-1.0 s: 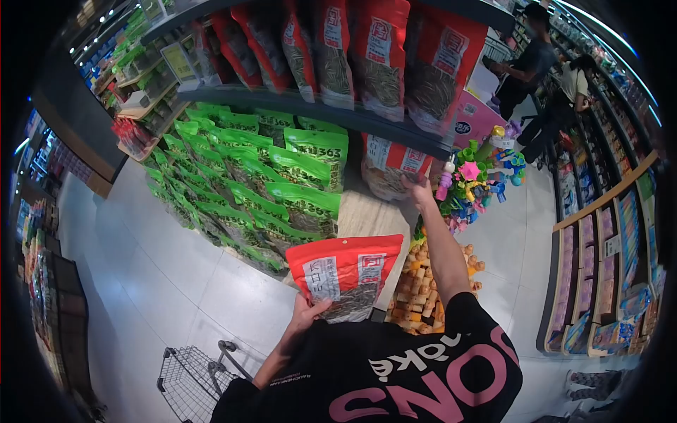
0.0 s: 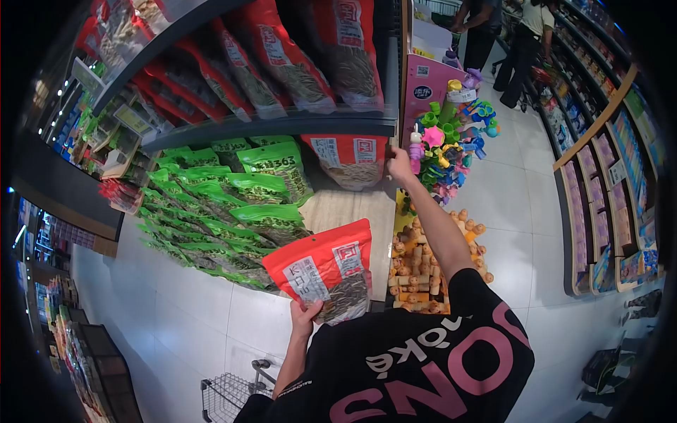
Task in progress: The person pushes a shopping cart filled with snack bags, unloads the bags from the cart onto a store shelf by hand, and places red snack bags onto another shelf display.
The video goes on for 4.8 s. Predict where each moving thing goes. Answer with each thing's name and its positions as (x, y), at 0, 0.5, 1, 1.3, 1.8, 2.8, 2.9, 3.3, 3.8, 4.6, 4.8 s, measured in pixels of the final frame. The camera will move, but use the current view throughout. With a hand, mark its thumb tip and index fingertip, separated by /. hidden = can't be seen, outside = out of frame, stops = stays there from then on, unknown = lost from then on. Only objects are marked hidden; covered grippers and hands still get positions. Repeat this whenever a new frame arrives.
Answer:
red bag of pale seeds: (351, 161) (349, 159) (351, 159) (349, 159) (349, 159) (344, 147) (344, 148) (347, 147) (340, 148) hidden hidden
red bag of dark sunflower seeds: (326, 273) (325, 266) (325, 265) (327, 264) (326, 263) (325, 267) (325, 267) (328, 266) (352, 246) (344, 167) (342, 161)
left hand: (319, 301)/(319, 292) (319, 297)/(319, 290) (319, 293)/(318, 287) (321, 296)/(318, 288) (319, 291)/(320, 283) (319, 296)/(319, 287) (320, 296)/(319, 286) (320, 294)/(320, 283) (339, 269)/(336, 255) (340, 301)/(333, 283) (339, 305)/(334, 285)
right hand: (387, 161)/(382, 150) (367, 136)/(363, 131) (375, 120)/(370, 120) (378, 115)/(372, 117) (393, 133)/(387, 130) (361, 149)/(365, 135) (362, 147)/(367, 131) (366, 147)/(373, 129) (368, 277)/(368, 254) (352, 189)/(357, 175) (351, 180)/(356, 168)

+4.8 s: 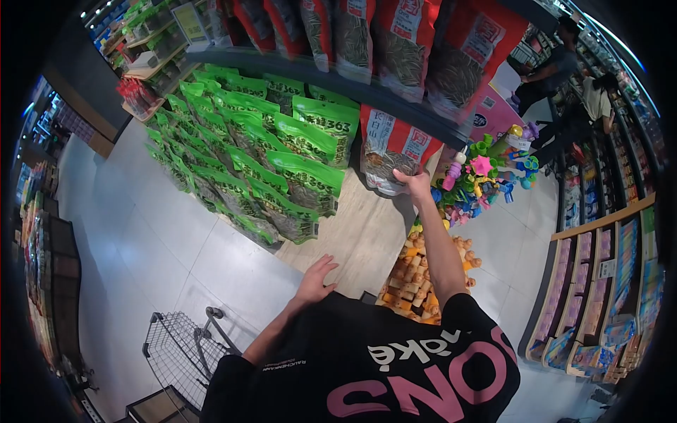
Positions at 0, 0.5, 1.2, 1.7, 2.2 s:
left hand: (335, 285)/(337, 265) (335, 285)/(338, 266) (334, 286)/(338, 265) (332, 285)/(336, 269) (281, 295)/(281, 286)
right hand: (395, 171)/(402, 161) (398, 167)/(406, 156) (400, 194)/(417, 181) (358, 258)/(357, 247) (341, 266)/(341, 256)

